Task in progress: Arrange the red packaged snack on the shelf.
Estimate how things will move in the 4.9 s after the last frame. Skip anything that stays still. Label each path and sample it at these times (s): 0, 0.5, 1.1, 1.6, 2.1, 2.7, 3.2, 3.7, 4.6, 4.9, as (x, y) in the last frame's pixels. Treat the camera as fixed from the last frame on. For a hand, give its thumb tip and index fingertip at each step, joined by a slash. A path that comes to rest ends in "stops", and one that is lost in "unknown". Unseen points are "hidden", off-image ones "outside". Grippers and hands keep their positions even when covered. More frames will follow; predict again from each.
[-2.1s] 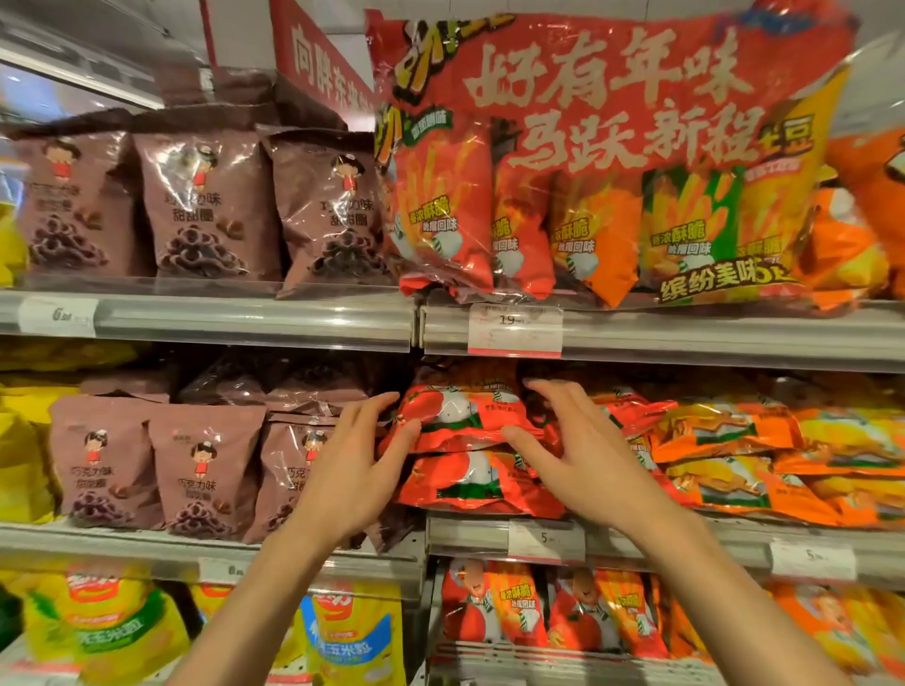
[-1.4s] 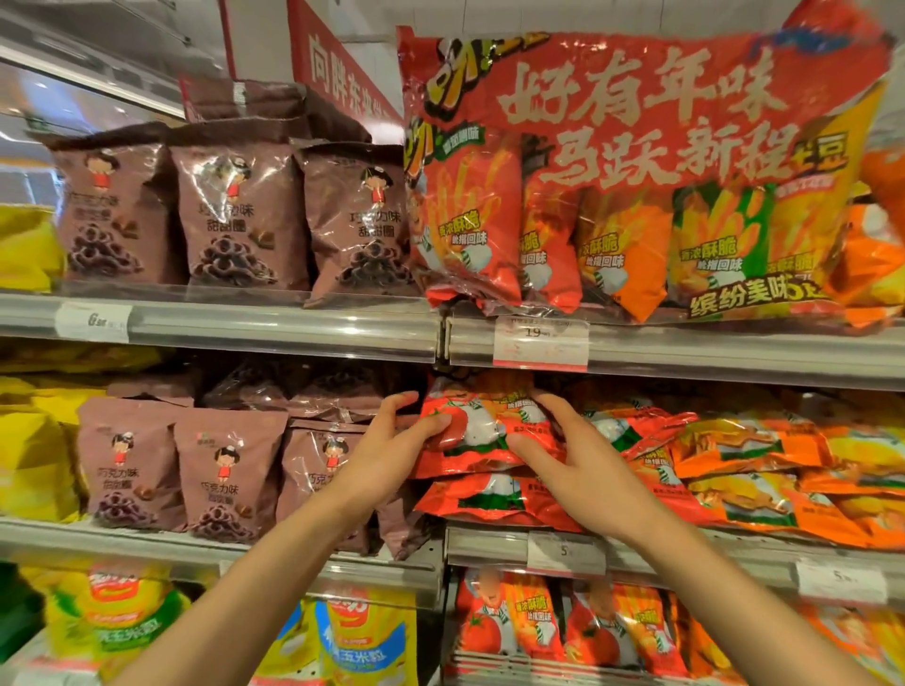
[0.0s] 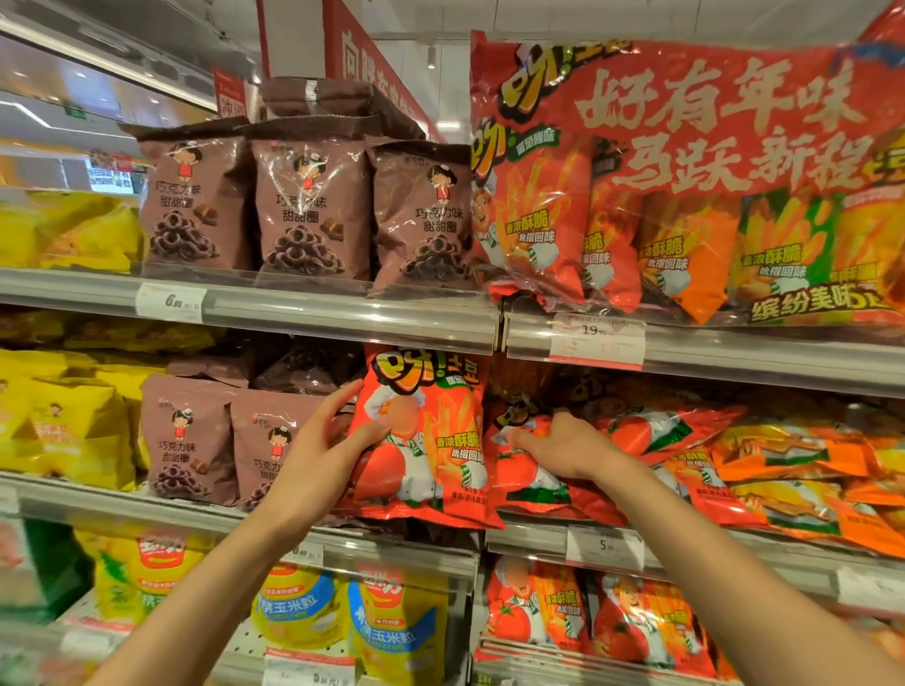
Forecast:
red tomato snack bag: (420, 438) (419, 439) (425, 437) (429, 443) (432, 446) (467, 452) (522, 432) (519, 426) (525, 430) (525, 433)
red tomato snack bag: (537, 464) (537, 462) (537, 433) (527, 426) (529, 411) (550, 431) hidden hidden hidden hidden
left hand: (385, 419)/(372, 375) (381, 422)/(368, 377) (384, 420)/(373, 378) (392, 428)/(381, 384) (394, 431)/(383, 385) (433, 448)/(417, 394) (510, 417)/(468, 389) (515, 415)/(473, 379) (507, 461)/(494, 411) (468, 507)/(467, 478)
right hand: (504, 430)/(552, 426) (563, 426)/(582, 416) (572, 404)/(583, 395) (503, 434)/(546, 393) (519, 422)/(548, 405) (558, 411)/(565, 398) (533, 453)/(573, 403) (535, 443)/(562, 408) (547, 466)/(572, 421) (596, 526)/(598, 499)

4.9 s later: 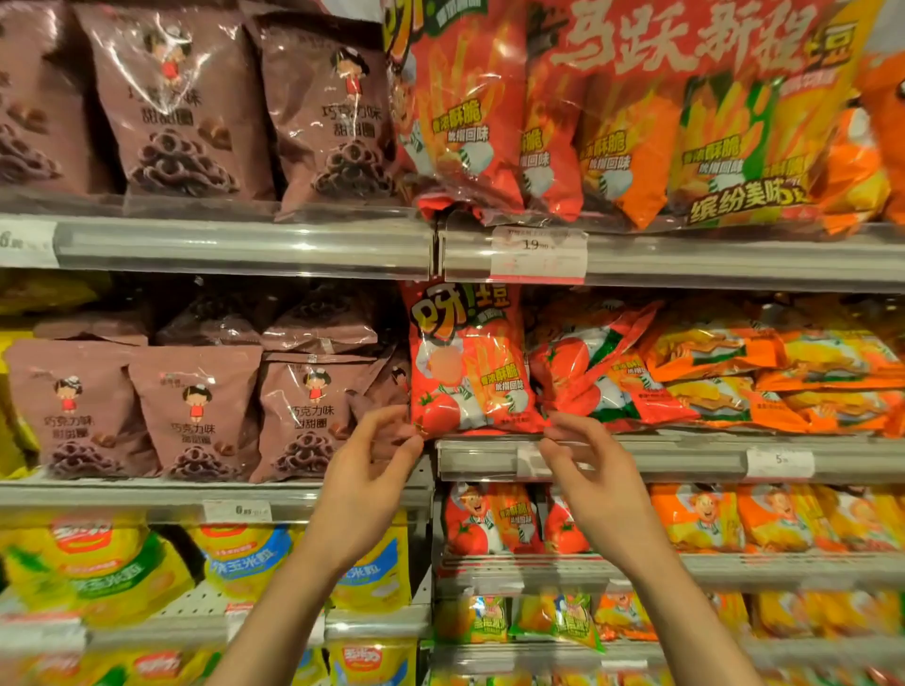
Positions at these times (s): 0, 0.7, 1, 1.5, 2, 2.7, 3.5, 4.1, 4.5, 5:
red tomato snack bag: (591, 347) (591, 347) (591, 347) (588, 353) (639, 361) (549, 389) (536, 395) (538, 394) (537, 398) (547, 401)
red tomato snack bag: (625, 397) (625, 397) (625, 397) (625, 397) (625, 397) (625, 397) (619, 389) (610, 353) (596, 347) (592, 339)
left hand: (416, 442)/(412, 414) (602, 419)/(578, 406) (609, 384)/(602, 363) (568, 356)/(567, 336) (616, 324)/(560, 307) (537, 373)/(503, 315) (523, 382)/(495, 317) (529, 380)/(492, 319) (527, 382)/(496, 319) (541, 390)/(503, 323)
right hand: (543, 442)/(544, 416) (760, 427)/(751, 413) (751, 369)/(737, 354) (623, 311)/(646, 327) (718, 364)/(735, 355) (634, 339)/(628, 326) (597, 358)/(629, 344) (606, 334)/(630, 310) (593, 345)/(612, 334) (578, 357)/(594, 333)

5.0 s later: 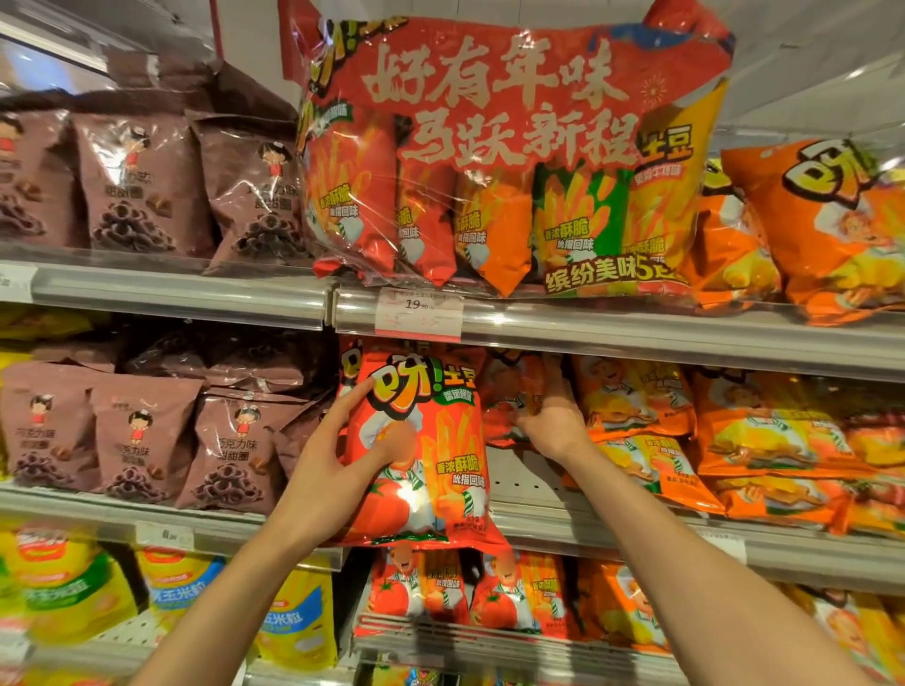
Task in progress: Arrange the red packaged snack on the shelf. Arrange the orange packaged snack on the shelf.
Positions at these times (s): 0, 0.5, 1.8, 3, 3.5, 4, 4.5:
red tomato snack bag: (421, 453) (447, 458) (498, 422) stops
red tomato snack bag: (516, 399) (536, 407) hidden hidden hidden hidden hidden
orange snack bag: (633, 396) (633, 396) (633, 396) (633, 396) (633, 396) (658, 404) (661, 417)
left hand: (401, 440)/(383, 375) (430, 441)/(408, 379) (419, 443)/(400, 393) (613, 541)/(593, 523) (637, 441)/(628, 412) (635, 399)/(599, 376) (651, 390)/(613, 371)
right hand: (509, 416)/(532, 394) (547, 394)/(548, 368) (470, 456)/(519, 390) (774, 579)/(766, 578) (741, 452)/(725, 442) (687, 408)/(711, 383) (706, 399)/(718, 383)

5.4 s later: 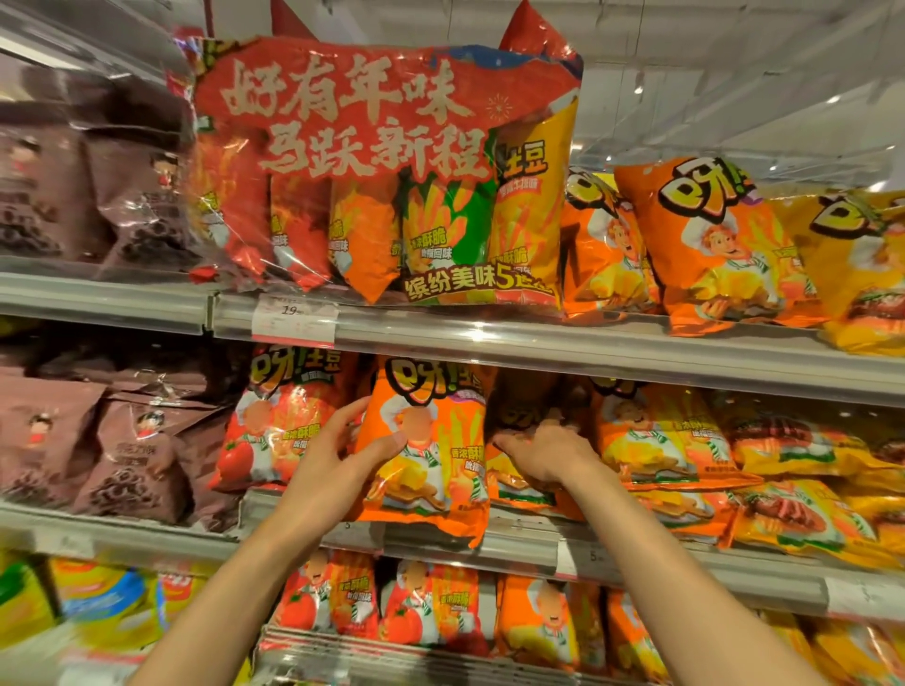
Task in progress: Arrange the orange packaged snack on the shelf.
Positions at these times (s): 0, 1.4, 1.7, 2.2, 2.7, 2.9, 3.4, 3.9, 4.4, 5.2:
orange snack bag: (424, 446) (422, 443) (427, 446) (461, 453) (528, 436) (525, 435) (533, 440) stops
orange snack bag: (526, 455) (526, 423) (530, 420) (554, 426) hidden hidden hidden hidden hidden hidden
orange snack bag: (662, 436) (662, 436) (662, 436) (662, 436) (662, 436) (662, 436) (662, 436) (662, 436) (673, 441) (680, 459)
left hand: (405, 434)/(381, 396) (396, 433)/(376, 394) (402, 436)/(380, 395) (436, 447)/(418, 403) (526, 446)/(501, 415) (520, 443)/(486, 400) (488, 481)/(492, 472) (583, 530)/(586, 524) (662, 445)/(608, 422) (675, 453)/(614, 403)
right hand: (497, 433)/(548, 428) (501, 437)/(548, 414) (520, 451)/(557, 400) (552, 416)/(560, 397) (548, 445)/(554, 404) (543, 443)/(551, 406) (572, 485)/(565, 468) (800, 576)/(777, 557) (807, 469)/(781, 448) (785, 444)/(740, 424)

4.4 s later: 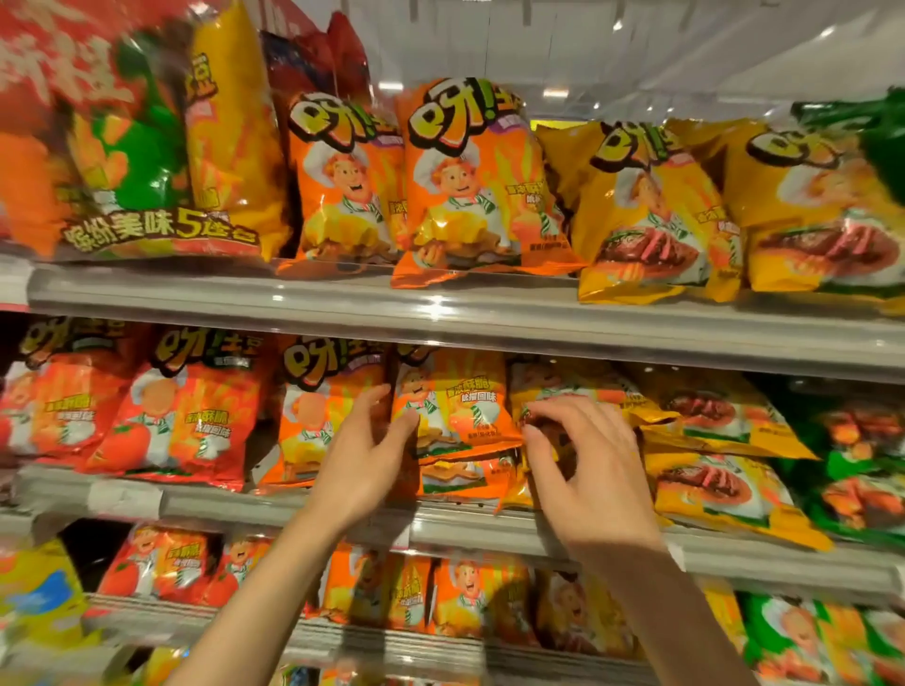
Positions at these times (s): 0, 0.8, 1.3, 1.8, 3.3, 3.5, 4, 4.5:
orange snack bag: (455, 402) (446, 420) (313, 424) (287, 426) (286, 426) (285, 427) (344, 438) (411, 420)
orange snack bag: (464, 477) (464, 477) (464, 477) (441, 431) (449, 400) (447, 398) (458, 383) hidden
left hand: (420, 406)/(393, 384) (429, 415)/(395, 364) (301, 439)/(272, 374) (272, 444)/(248, 379) (272, 442)/(248, 375) (273, 443)/(246, 377) (339, 454)/(309, 385) (391, 419)/(373, 373)
right hand: (531, 429)/(525, 407) (505, 403)/(506, 382) (465, 407)/(479, 393) (401, 411)/(472, 396) (440, 415)/(467, 400) (430, 416)/(470, 373) (444, 410)/(452, 382) (415, 467)/(466, 398)

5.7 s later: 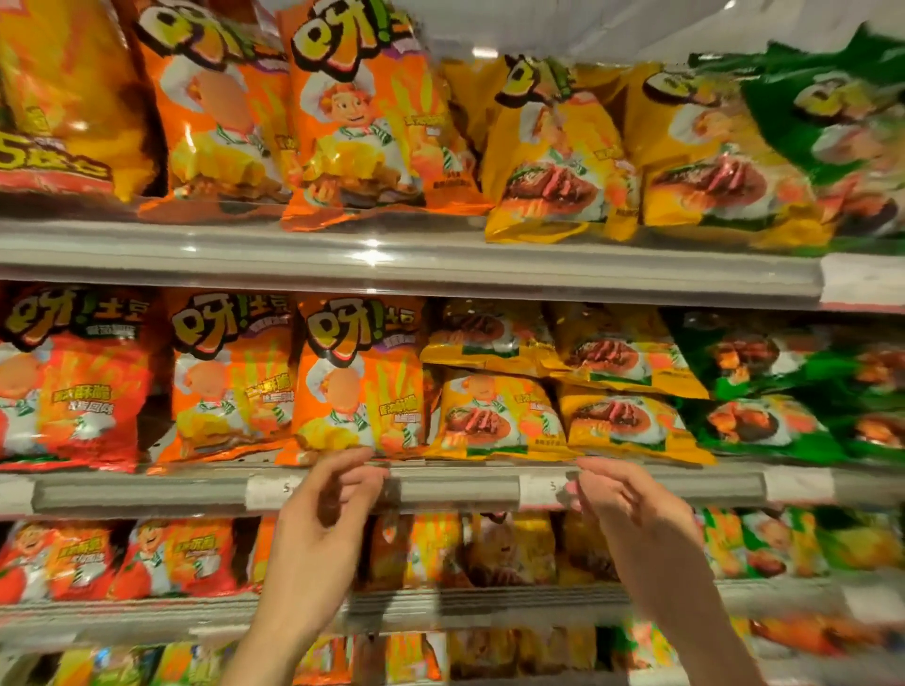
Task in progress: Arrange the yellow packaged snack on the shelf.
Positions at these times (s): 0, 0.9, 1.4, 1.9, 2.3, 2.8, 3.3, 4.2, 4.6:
yellow steak snack bag: (488, 339) (496, 339) (496, 346) (507, 367) (497, 419) (433, 421) (388, 410) (375, 401) (363, 401)
yellow steak snack bag: (495, 417) (495, 417) (495, 417) (495, 417) (495, 417) (495, 417) (495, 417) (485, 384) (482, 377)
left hand: (386, 467)/(382, 457) (470, 347)/(448, 320) (446, 319)/(451, 315) (491, 339)/(457, 304) (472, 413)/(442, 341) (409, 444)/(373, 356) (367, 388)/(315, 308) (344, 376)/(295, 307) (328, 374)/(282, 303)
right hand: (587, 487)/(576, 474) (528, 370)/(547, 334) (535, 368)/(550, 336) (576, 376)/(567, 341) (603, 336)/(566, 342) (487, 381)/(502, 339) (461, 362)/(477, 324) (474, 379)/(513, 343) (486, 359)/(512, 334)

